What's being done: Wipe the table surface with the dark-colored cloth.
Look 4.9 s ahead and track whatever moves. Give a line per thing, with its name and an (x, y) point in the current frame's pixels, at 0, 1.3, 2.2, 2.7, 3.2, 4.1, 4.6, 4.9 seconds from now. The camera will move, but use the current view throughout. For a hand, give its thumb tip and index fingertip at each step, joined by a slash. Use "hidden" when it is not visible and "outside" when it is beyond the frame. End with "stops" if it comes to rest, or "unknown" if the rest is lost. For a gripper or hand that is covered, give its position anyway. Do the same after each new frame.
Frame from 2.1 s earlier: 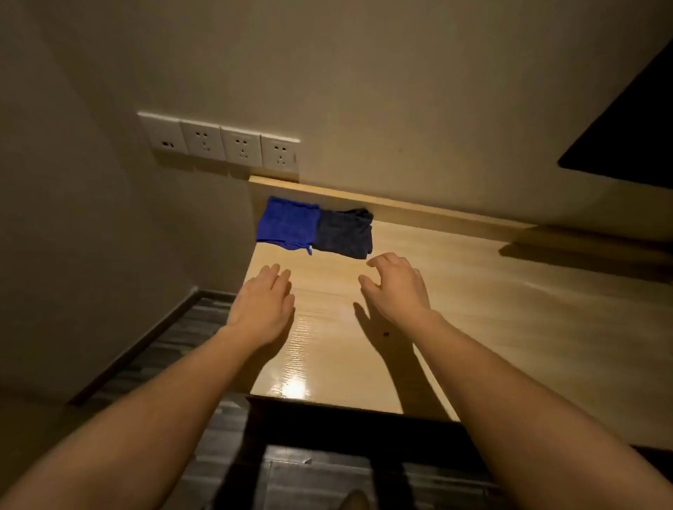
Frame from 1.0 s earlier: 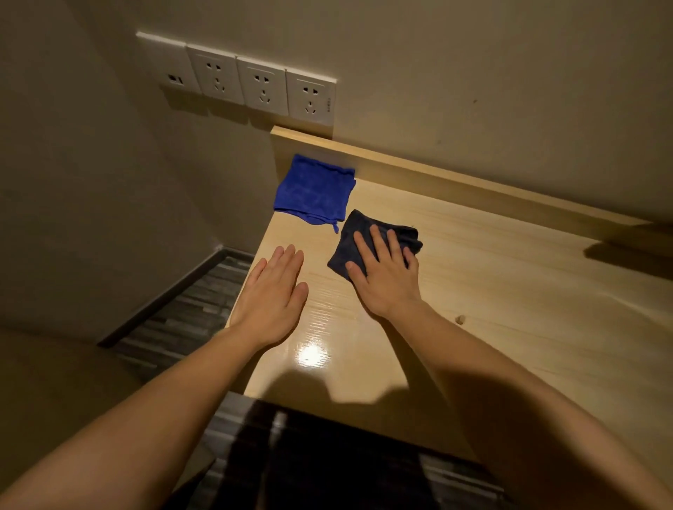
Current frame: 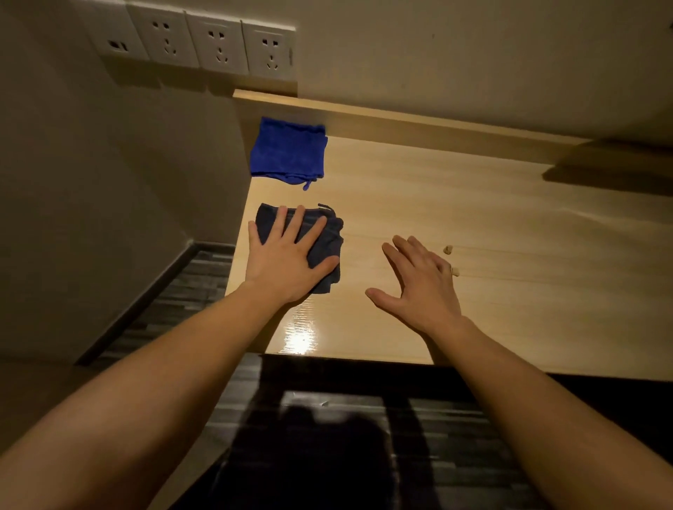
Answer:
dark navy cloth: (300, 244) (382, 189) (384, 192) (389, 261) (388, 325) (453, 168) (427, 174) (431, 185)
left hand: (333, 252)/(321, 214) (383, 180)/(377, 172) (406, 204)/(393, 174) (406, 274)/(394, 239) (402, 341)/(387, 308) (442, 167)/(420, 144) (358, 220)/(340, 196) (357, 221)/(340, 196)
right hand: (369, 286)/(387, 244) (461, 261)/(474, 231) (460, 260)/(475, 230) (459, 261)/(475, 231) (460, 261)/(476, 230) (463, 260)/(470, 233) (411, 183)/(391, 161) (410, 203)/(390, 177)

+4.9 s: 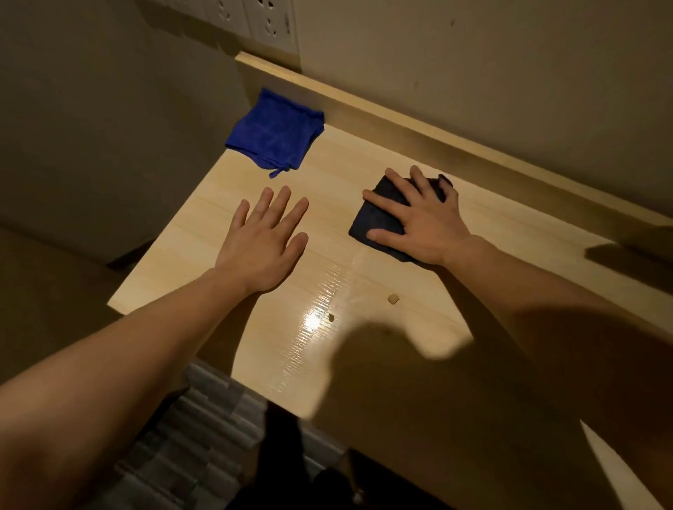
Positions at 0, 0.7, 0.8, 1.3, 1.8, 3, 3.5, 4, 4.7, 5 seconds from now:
dark navy cloth: (397, 216) (338, 323) (327, 335) (272, 389) (452, 213) (386, 395) (407, 424) (519, 226) (504, 292) (477, 368)
small tan crumbs: (393, 299) (345, 386) (334, 402) hidden hidden hidden hidden hidden hidden hidden
left hand: (302, 228)/(301, 195) (301, 230)/(300, 195) (301, 232)/(300, 197) (336, 255)/(343, 218) (346, 261)/(343, 219) (351, 260)/(344, 218) (415, 302)/(405, 249) stops
right hand: (370, 229)/(368, 191) (318, 327)/(314, 292) (309, 340)/(303, 307) (271, 396)/(260, 370) (449, 202)/(444, 181) (367, 411)/(363, 364) (408, 426)/(388, 394) (498, 236)/(491, 209) (484, 313)/(477, 276) (459, 394)/(451, 352)

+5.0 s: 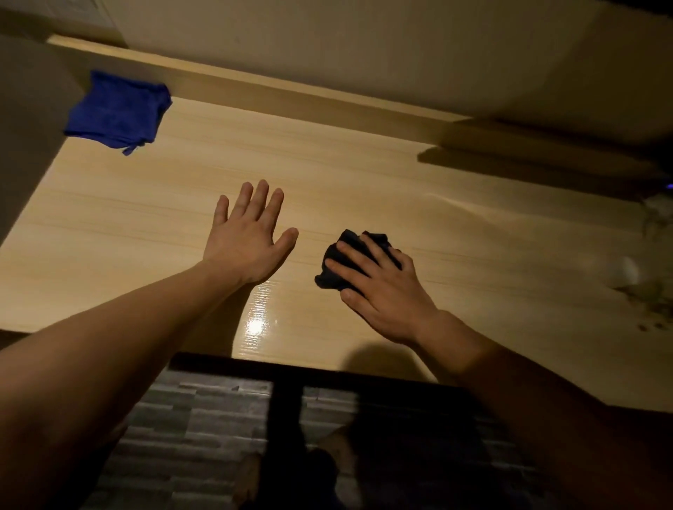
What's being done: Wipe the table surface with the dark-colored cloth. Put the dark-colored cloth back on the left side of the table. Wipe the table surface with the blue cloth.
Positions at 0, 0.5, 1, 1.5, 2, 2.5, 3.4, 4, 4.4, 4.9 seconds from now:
dark navy cloth: (353, 262) (344, 349) (407, 178) (412, 166) (415, 245) (410, 324) (282, 200) (206, 105) (202, 124) (202, 124)
bright blue cloth: (119, 110) (119, 110) (119, 110) (119, 110) (119, 110) (119, 110) (119, 110) (119, 110) (133, 114) (130, 121)
left hand: (293, 225)/(276, 186) (335, 234)/(320, 194) (337, 235)/(321, 195) (337, 236)/(321, 196) (337, 236)/(322, 196) (337, 239)/(323, 199) (260, 167)/(275, 162) (149, 60)/(152, 61) (123, 103)/(125, 82) (148, 127)/(148, 95)
right hand: (344, 286)/(332, 258) (341, 378)/(324, 357) (409, 182)/(399, 170) (403, 180)/(392, 158) (408, 264)/(396, 237) (400, 346)/(391, 314) (307, 156)/(304, 199) (208, 82)/(228, 78) (201, 195)/(241, 172) (201, 199)/(244, 170)

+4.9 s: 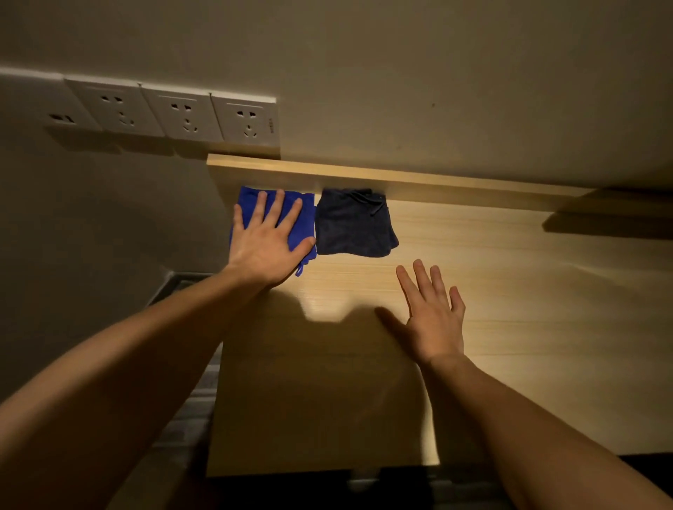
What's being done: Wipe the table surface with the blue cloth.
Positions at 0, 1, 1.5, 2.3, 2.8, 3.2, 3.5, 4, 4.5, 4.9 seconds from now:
bright blue cloth: (276, 223) (270, 376) (306, 430) (353, 277) (353, 356) (361, 409) (401, 377) (409, 276) (416, 348) (418, 389)
left hand: (312, 235)/(296, 198) (298, 397)/(283, 351) (325, 456)/(317, 423) (385, 300)/(369, 260) (389, 386)/(374, 338) (398, 445)/(372, 403) (422, 401)/(414, 371) (446, 293)/(430, 258) (454, 372)/(439, 327) (455, 419)/(436, 373)
right hand: (380, 304)/(404, 265) (408, 336)/(414, 295) (431, 365)/(438, 317) (429, 360)/(440, 314) (430, 363)/(439, 315) (438, 367)/(439, 319) (494, 358)/(496, 313) (488, 353)/(494, 311) (488, 355)/(493, 312) (491, 358)/(493, 314)

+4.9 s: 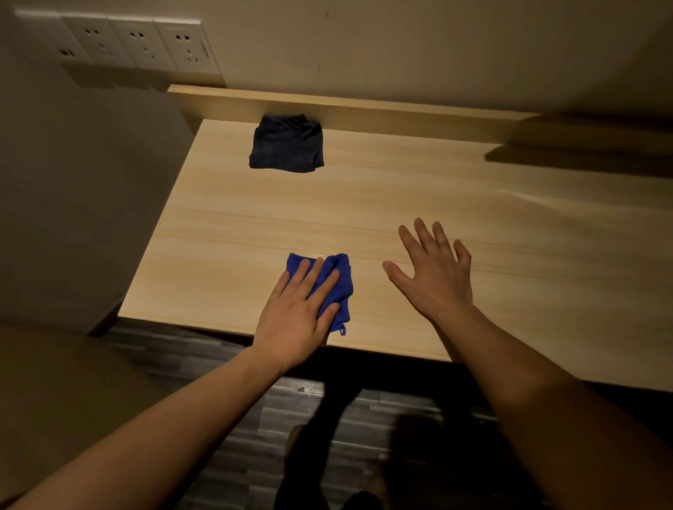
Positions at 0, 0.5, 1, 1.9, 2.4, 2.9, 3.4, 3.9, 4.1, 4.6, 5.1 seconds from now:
bright blue cloth: (321, 288) (359, 262) (382, 153) (378, 256) (388, 314) (447, 157) (432, 161) (429, 165) (430, 183) (434, 254) (432, 312)
left hand: (334, 303)/(333, 269) (359, 253)/(369, 245) (397, 158)/(388, 139) (389, 273)/(391, 239) (393, 334)/(390, 308) (458, 170)/(445, 139) (368, 225)/(357, 196) (367, 224)/(357, 193) (367, 224)/(357, 193) (367, 223)/(357, 193) (389, 225)/(380, 196)
right hand: (388, 260)/(405, 227) (436, 262)/(460, 229) (435, 261)/(460, 228) (436, 261)/(460, 228) (439, 262)/(460, 228) (437, 261)/(460, 227) (428, 176)/(434, 162) (409, 179)/(408, 151) (411, 196)/(409, 165) (412, 273)/(411, 231) (413, 328)/(405, 293)

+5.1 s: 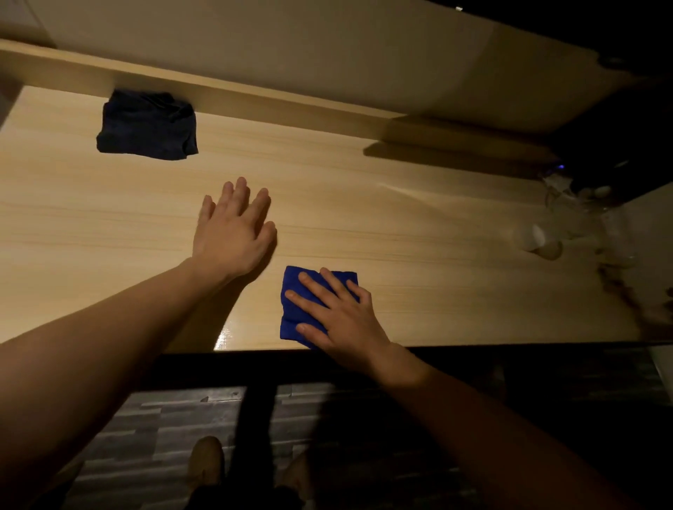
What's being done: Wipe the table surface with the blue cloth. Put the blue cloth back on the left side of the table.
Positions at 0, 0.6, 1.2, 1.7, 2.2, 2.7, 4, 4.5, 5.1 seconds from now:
bright blue cloth: (318, 304) (343, 213) (357, 165) (372, 234) (381, 314) (383, 172) (403, 308) (286, 320) (52, 192)
left hand: (270, 219)/(262, 188) (305, 231)/(288, 196) (304, 231)/(289, 195) (304, 230)/(288, 195) (305, 230)/(288, 195) (304, 230)/(288, 194) (302, 233)/(288, 197) (287, 300)/(306, 297) outside/(22, 152)
right hand: (299, 323)/(291, 288) (344, 207)/(338, 191) (339, 179)/(337, 154) (350, 252)/(347, 219) (366, 332)/(353, 305) (384, 177)/(384, 163) (388, 327)/(377, 299) (287, 346)/(289, 297) (68, 172)/(73, 180)

